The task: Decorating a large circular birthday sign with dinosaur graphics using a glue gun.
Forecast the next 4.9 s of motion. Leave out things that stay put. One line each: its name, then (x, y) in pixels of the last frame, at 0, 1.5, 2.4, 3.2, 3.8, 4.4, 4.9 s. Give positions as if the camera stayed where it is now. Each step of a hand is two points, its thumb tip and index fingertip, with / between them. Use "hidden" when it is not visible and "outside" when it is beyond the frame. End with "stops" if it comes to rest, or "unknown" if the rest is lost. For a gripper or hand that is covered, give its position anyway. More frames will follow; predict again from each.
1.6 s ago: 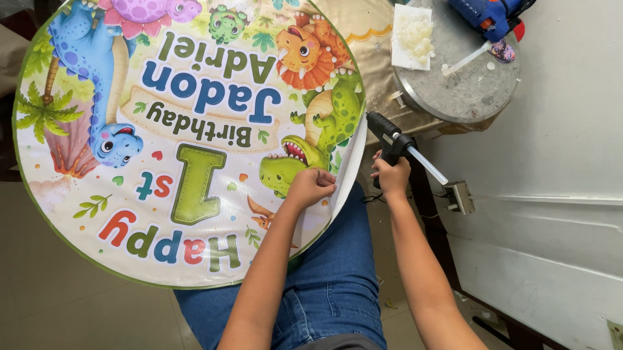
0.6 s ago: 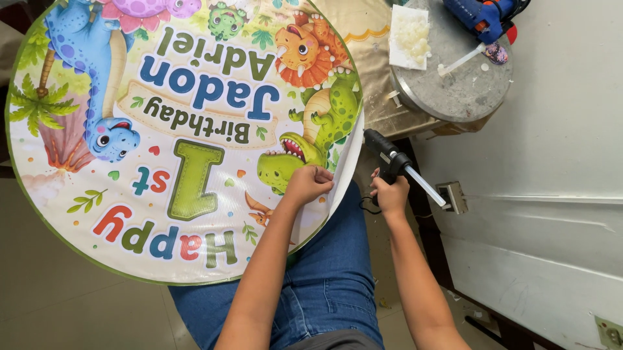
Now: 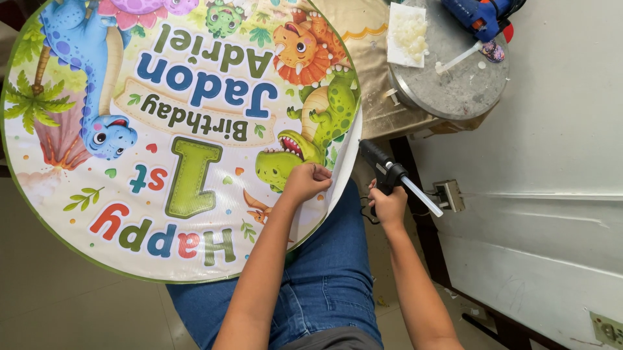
black glue gun: (384, 167) (373, 198) (373, 213) (376, 213) (388, 138) (400, 145) (476, 62)
left hand: (329, 181)/(328, 176) (327, 180)/(326, 173) (327, 177)/(326, 170) (329, 173)/(329, 174) (295, 191)/(299, 182) (266, 217)/(267, 209) (296, 207)/(301, 195)
right hand: (374, 189)/(373, 185) (369, 222)/(368, 220) (370, 237)/(370, 233) (373, 239)/(370, 226) (395, 162)/(403, 141) (420, 147)/(415, 135) (462, 90)/(492, 77)

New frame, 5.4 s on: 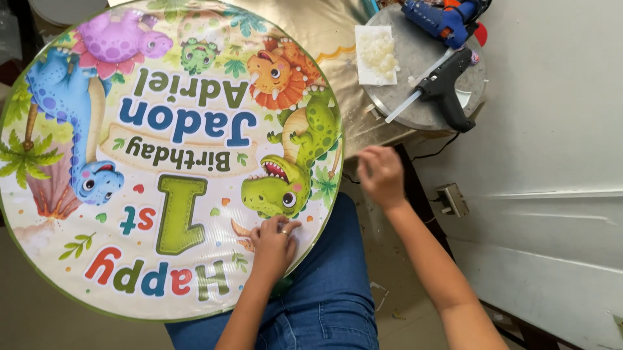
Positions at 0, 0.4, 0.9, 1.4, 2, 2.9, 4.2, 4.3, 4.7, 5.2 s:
small white glue stick stub: (370, 109) (370, 109) (370, 109) (360, 115) (348, 139) (335, 125) (336, 200) (328, 202) (315, 235) (312, 217)
left hand: (292, 240)/(298, 226) (285, 230)/(288, 220) (283, 234)/(286, 224) (285, 229)/(288, 221) stops
right hand: (369, 158)/(369, 157) (495, 78)/(495, 64) (371, 183)/(366, 179) (361, 123)/(371, 119) (349, 147)/(355, 130) (336, 126)/(337, 117) (337, 198)/(342, 190) (332, 198)/(336, 190) (321, 229)/(323, 221) (320, 211)/(319, 204)

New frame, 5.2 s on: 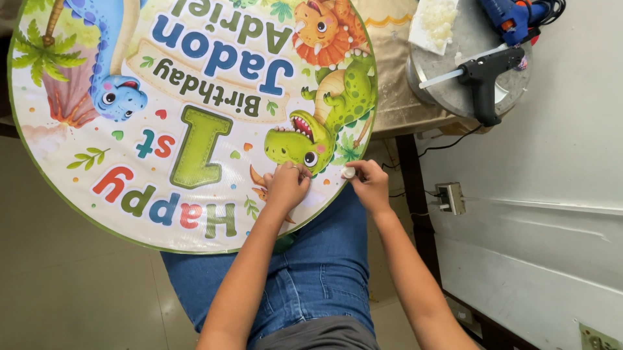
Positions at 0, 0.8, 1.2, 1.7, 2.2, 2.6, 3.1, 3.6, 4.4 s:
round dinosaur birthday sign: (193, 86) (199, 87) (193, 87) (195, 95) (220, 94) (216, 93) (230, 110) (216, 98) (212, 94)
small white glue stick stub: (349, 173) (375, 92) (359, 158) (350, 186) (420, 81) stops
left hand: (307, 181)/(309, 179) (309, 178)/(310, 177) (307, 178)/(308, 177) (302, 182)/(304, 179) (169, 249)/(138, 247) (173, 233)/(170, 229) (98, 238)/(112, 226) (112, 205)/(68, 211) (269, 175)/(265, 157)
right hand: (348, 174)/(350, 166) (376, 95)/(376, 86) (358, 158)/(359, 150) (348, 186)/(350, 177) (387, 126)/(411, 121) (365, 145)/(368, 140) (343, 202)/(357, 194) (357, 167)/(373, 162) (364, 127)/(377, 118)

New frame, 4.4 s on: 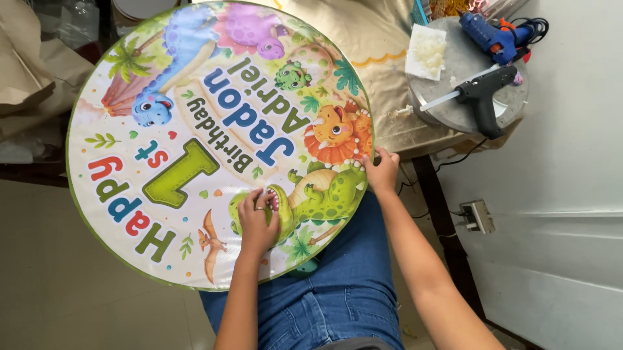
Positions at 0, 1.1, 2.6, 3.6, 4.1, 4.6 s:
round dinosaur birthday sign: (221, 144) (219, 140) (224, 141) (247, 143) (230, 161) (234, 159)
left hand: (275, 212)/(271, 196) (271, 207)/(268, 195) (339, 238)/(343, 208) (320, 247)/(312, 208) (273, 201)/(246, 174) (279, 211)/(247, 176)
right hand: (363, 157)/(375, 147) (361, 150)/(374, 141) (362, 142)/(375, 134) (377, 161)/(392, 144) (360, 220)/(382, 202) (362, 158)/(379, 137)

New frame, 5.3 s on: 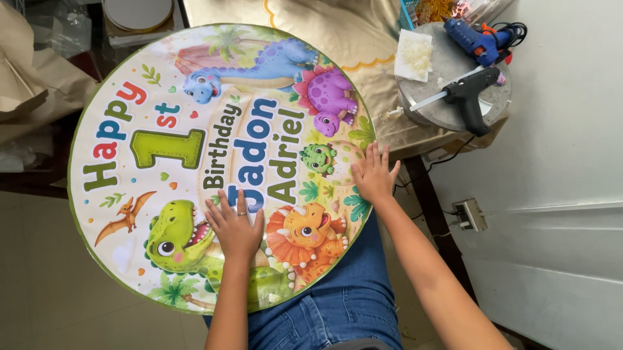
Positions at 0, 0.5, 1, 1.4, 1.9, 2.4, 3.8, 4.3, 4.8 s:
round dinosaur birthday sign: (223, 166) (222, 167) (221, 163) (218, 158) (214, 158) (214, 158) (216, 167) (190, 155) (251, 137)
left hand: (260, 210)/(240, 191) (259, 210)/(238, 189) (258, 209)/(238, 189) (258, 209)/(238, 189) (257, 209)/(237, 189) (258, 209)/(237, 189) (138, 307)/(144, 282) (123, 288)/(121, 266) unknown
right hand: (354, 165)/(372, 144) (351, 142)/(371, 124) (351, 148)/(368, 127) (355, 180)/(372, 158) (354, 178)/(372, 157) (355, 203)/(370, 179) (363, 176)/(355, 171) (363, 172)/(350, 166) (364, 178)/(351, 173)

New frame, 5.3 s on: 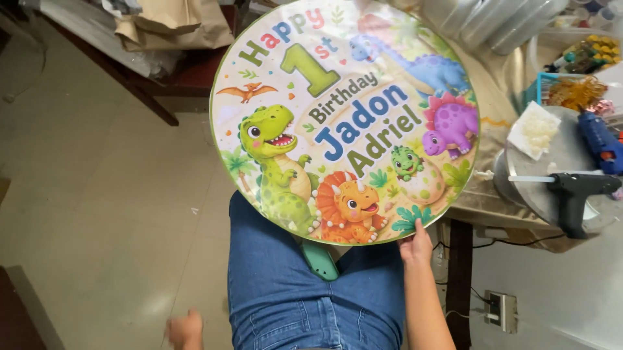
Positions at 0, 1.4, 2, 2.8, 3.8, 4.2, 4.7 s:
round dinosaur birthday sign: (346, 120) hidden hidden (409, 97) stops
black power cord: (472, 247) (472, 247) (554, 231) (532, 231) (511, 288) (462, 292) (475, 294)
right hand: (421, 219)/(417, 216) (479, 242)/(496, 244) (470, 203)/(473, 199) (457, 229)/(454, 224) (423, 289)/(422, 285) (407, 301)/(401, 301) (474, 310)/(464, 311)

